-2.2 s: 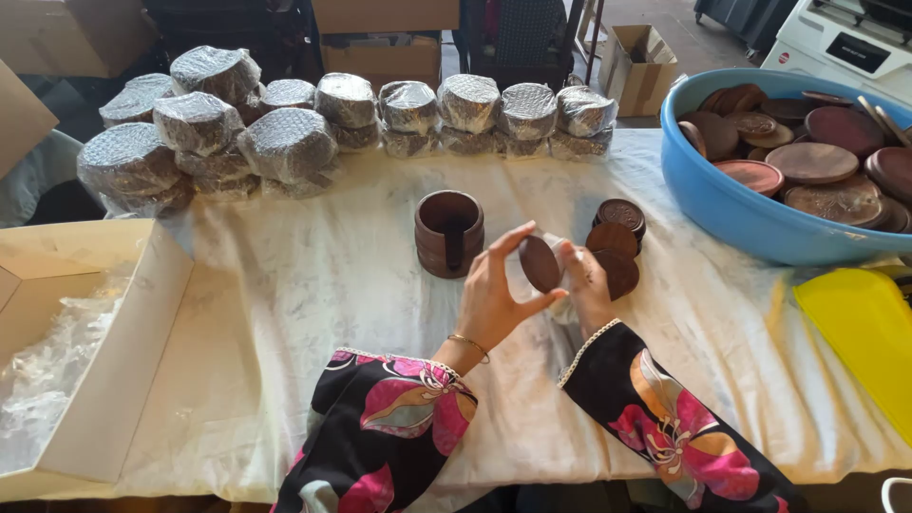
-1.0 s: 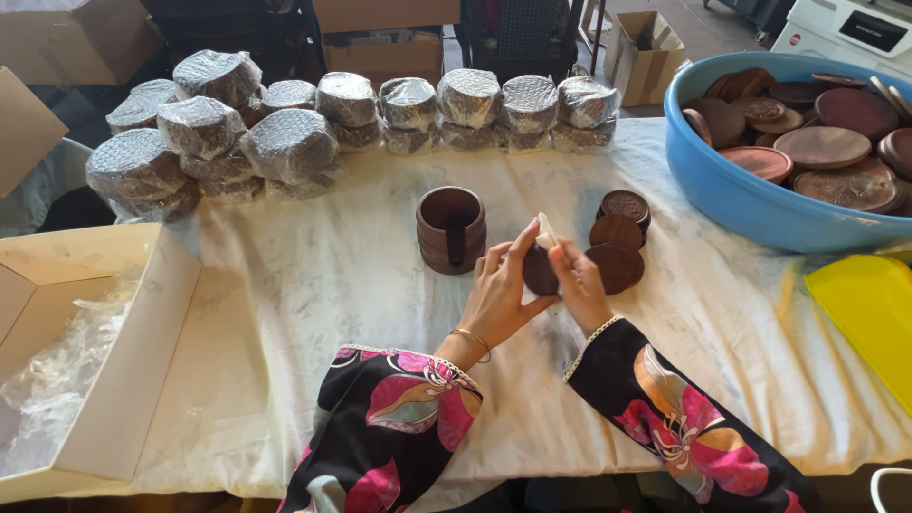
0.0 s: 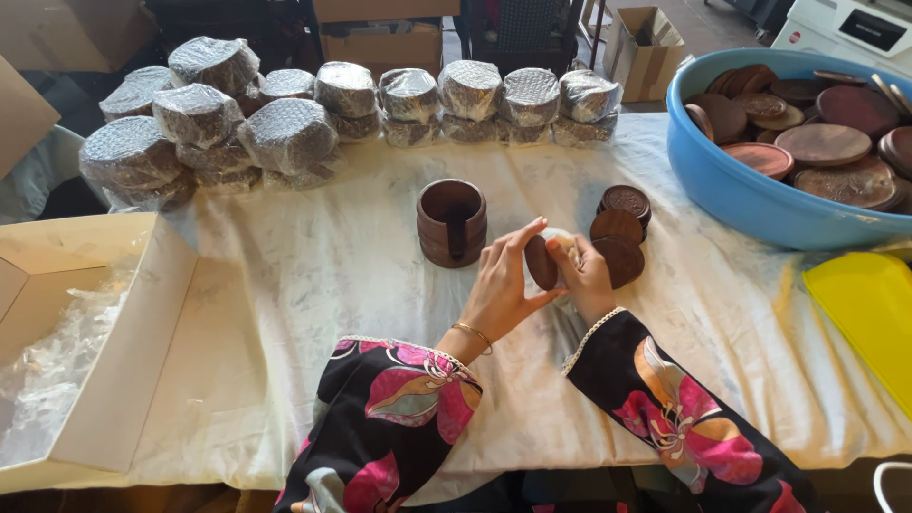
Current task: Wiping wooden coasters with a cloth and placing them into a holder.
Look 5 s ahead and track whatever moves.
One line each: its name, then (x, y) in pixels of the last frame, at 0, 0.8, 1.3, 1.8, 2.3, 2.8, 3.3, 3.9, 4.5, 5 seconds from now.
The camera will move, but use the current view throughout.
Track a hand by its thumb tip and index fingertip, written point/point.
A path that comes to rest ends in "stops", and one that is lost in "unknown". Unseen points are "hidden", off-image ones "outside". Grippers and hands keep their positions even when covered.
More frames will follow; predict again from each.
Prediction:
white wiping cloth: (569, 251) (573, 278) (538, 240) (553, 246) (570, 252) (574, 250) (574, 257) (561, 261) (554, 266) (587, 264)
round dark wooden coaster: (542, 262) (550, 258) (546, 259) (554, 262) (547, 271) (542, 265) (522, 248) (454, 207) hidden hidden
round brown wooden coaster: (620, 261) (620, 261) (620, 261) (620, 261) (620, 261) (620, 261) (620, 261) (620, 261) (620, 261) (591, 263)
left hand: (560, 293)/(536, 220) (569, 295)/(522, 217) (561, 291)/(537, 228) (552, 296)/(552, 228) (556, 298)/(552, 231) (557, 291)/(540, 219) (544, 265)/(518, 204) (475, 215)/(437, 192) (447, 202)/(427, 186) (457, 208)/(441, 193)
right hand: (552, 244)/(552, 247) (564, 238)/(546, 248) (556, 248)/(540, 240) (538, 262)/(536, 249) (549, 252)/(549, 243) (549, 251)/(550, 241) (561, 238)/(563, 250) (548, 246)/(551, 257) (537, 252)/(545, 261) (574, 285)/(607, 253)

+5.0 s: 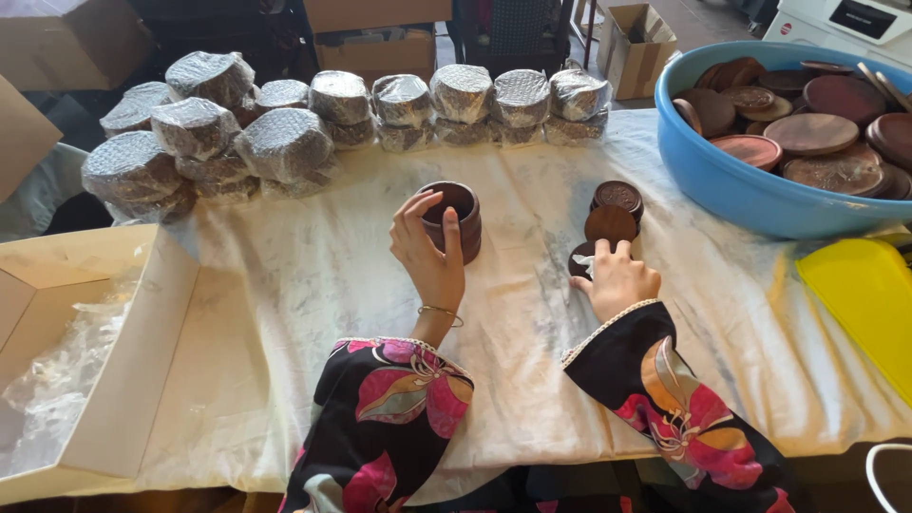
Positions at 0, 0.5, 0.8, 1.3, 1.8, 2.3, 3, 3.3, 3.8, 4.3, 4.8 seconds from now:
white wiping cloth: (584, 262) (572, 266) (563, 299) (572, 262) (560, 307) (549, 308) (565, 303) (549, 253) (545, 306) (573, 259) (550, 299)
round brown wooden coaster: (586, 261) (536, 246) (534, 256) (548, 264) (544, 261) (550, 269) (541, 265) (529, 263) (534, 267) (538, 257) (542, 260)
left hand: (451, 210)/(435, 195) (550, 273)/(527, 213) (559, 287)/(531, 218) (561, 302)/(550, 229) (566, 298)/(538, 218) (561, 306)/(550, 229) (558, 296)/(536, 222) (537, 289)/(528, 221) (539, 300)/(530, 220) (555, 292)/(532, 219) (561, 293)/(532, 218)
right hand: (572, 283)/(604, 250) (564, 234)/(554, 237) (551, 252)/(536, 255) (547, 251)/(535, 238) (552, 246)/(531, 272) (557, 247)/(533, 243) (571, 235)/(545, 255) (533, 260)/(533, 242) (523, 271)/(519, 264) (544, 246)/(534, 242) (552, 243)/(531, 273)

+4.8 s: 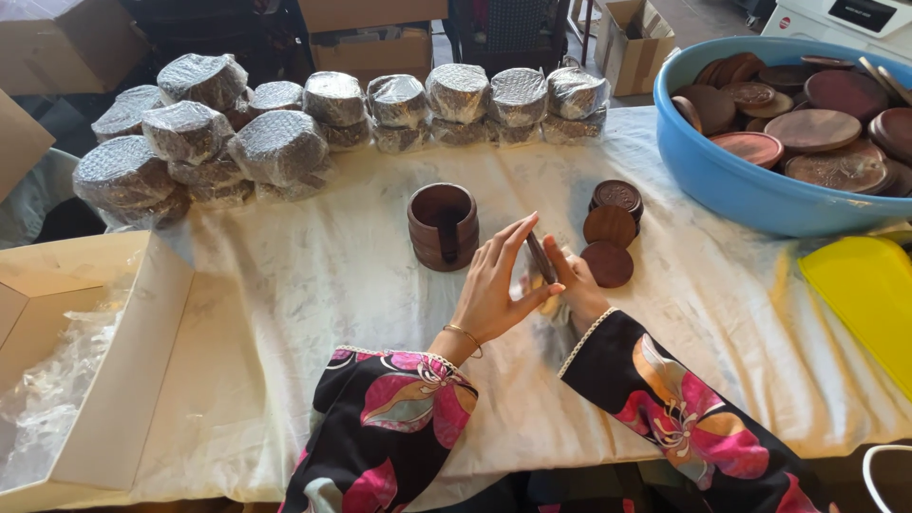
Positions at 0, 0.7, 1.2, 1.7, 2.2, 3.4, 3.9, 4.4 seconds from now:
white wiping cloth: (550, 296) (568, 256) (555, 292) (556, 285) (562, 301) (559, 303) (538, 243) (546, 242)
right hand: (551, 240)/(531, 270) (542, 246)/(537, 239) (562, 235)/(531, 252) (538, 253)/(532, 247) (554, 239)/(538, 263) (551, 240)/(529, 252) (536, 255)/(526, 242) (534, 261)/(537, 248)

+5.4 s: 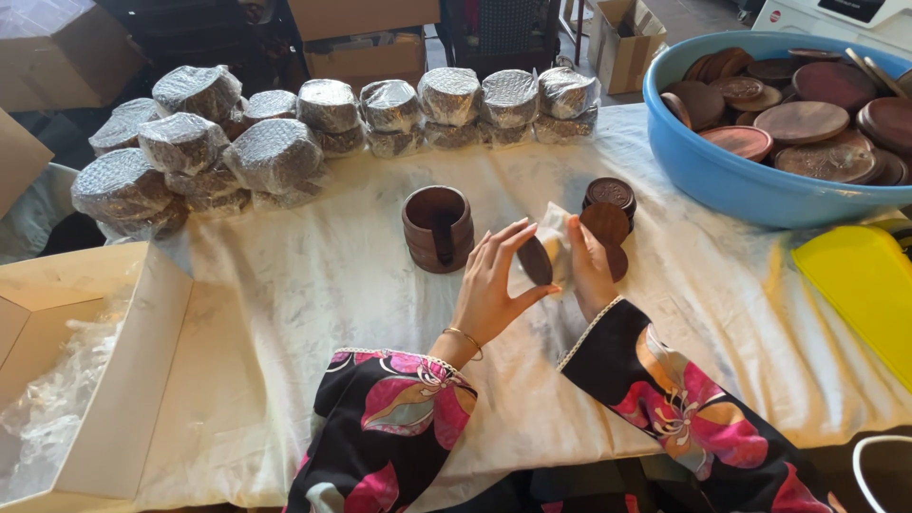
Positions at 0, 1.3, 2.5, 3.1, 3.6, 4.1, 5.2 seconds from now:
white wiping cloth: (554, 238) (562, 266) (555, 260) (565, 261) (560, 272) (551, 288) (565, 259)
round reddish wooden coaster: (614, 262) (614, 262) (614, 262) (580, 286) (556, 303) (520, 266) (540, 256)
left hand: (556, 289)/(531, 226) (542, 298)/(547, 242) (426, 208)/(393, 188) (473, 225)/(450, 203) (490, 234)/(477, 213) (539, 278)/(530, 223) (556, 299)/(529, 220)
right hand: (578, 218)/(550, 221) (569, 223)/(557, 250) (554, 229)/(549, 240) (553, 277)/(581, 249) (533, 291)/(561, 280) (543, 246)/(526, 259) (553, 232)/(538, 234)

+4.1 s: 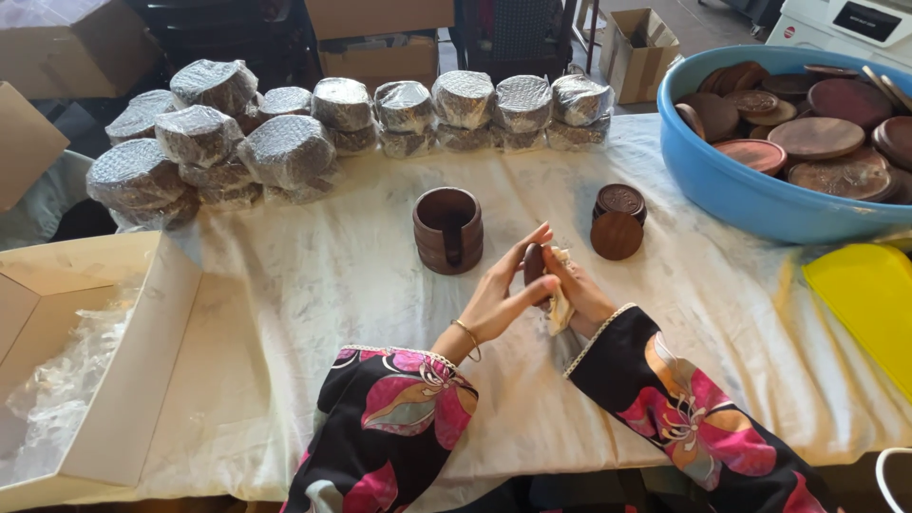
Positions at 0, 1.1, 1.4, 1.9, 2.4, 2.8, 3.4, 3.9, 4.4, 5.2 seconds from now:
white wiping cloth: (560, 292) (576, 264) (563, 255) (562, 252) (569, 251) (563, 267) (552, 280) (573, 267) (546, 264) (573, 243)
round reddish wooden coaster: (534, 266) (553, 258) (549, 266) (547, 263) (539, 255) (536, 252) (524, 268) (551, 257) (528, 257) (552, 262)
left hand: (550, 281)/(543, 226) (566, 303)/(542, 223) (567, 298)/(535, 220) (560, 293)/(531, 225) (559, 285)/(529, 216) (561, 292)/(522, 211) (537, 257)/(516, 223) (569, 292)/(534, 215) (539, 268)/(515, 219) (568, 297)/(541, 221)
right hand: (553, 250)/(536, 263) (564, 236)/(550, 238) (553, 244)/(542, 256) (552, 253)/(541, 243) (559, 249)/(542, 238) (548, 251)/(535, 252) (542, 253)/(532, 243) (565, 239)/(532, 244) (540, 264)/(535, 248) (559, 239)/(550, 238)

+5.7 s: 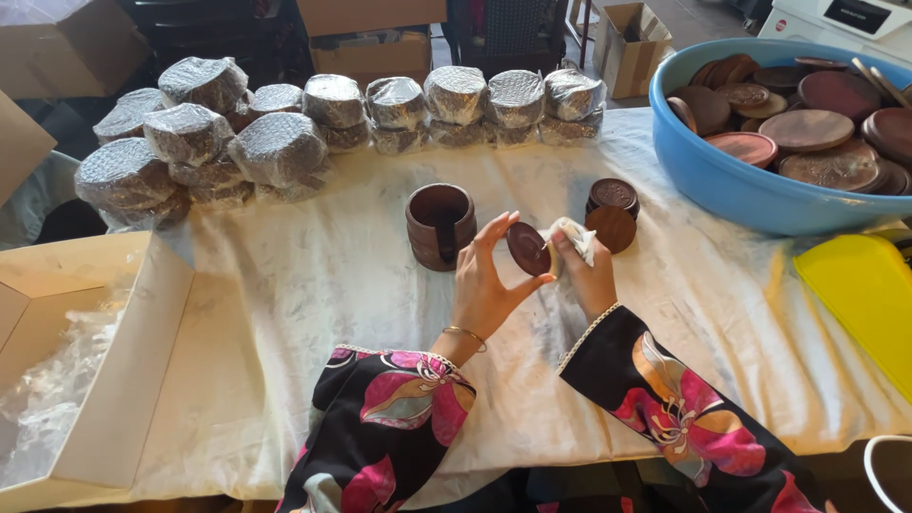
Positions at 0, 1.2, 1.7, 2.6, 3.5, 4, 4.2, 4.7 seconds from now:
white wiping cloth: (571, 242) (547, 300) (557, 250) (548, 257) (544, 284) (561, 274) (564, 272) (543, 275)
round reddish wooden coaster: (529, 248) (539, 259) (542, 260) (532, 254) (527, 238) (537, 248) (531, 252) (446, 208)
left hand: (550, 279)/(504, 215) (560, 296)/(526, 216) (553, 292)/(530, 221) (558, 285)/(521, 214) (529, 254)/(527, 225) (549, 278)/(531, 214) (550, 280)/(530, 220) (472, 211)/(433, 188)
right hand: (559, 233)/(554, 233) (551, 239)/(526, 246) (542, 246)/(530, 237) (561, 230)/(548, 245) (560, 237)/(540, 264) (545, 239)/(537, 236) (547, 242)/(543, 258) (551, 244)/(539, 263)

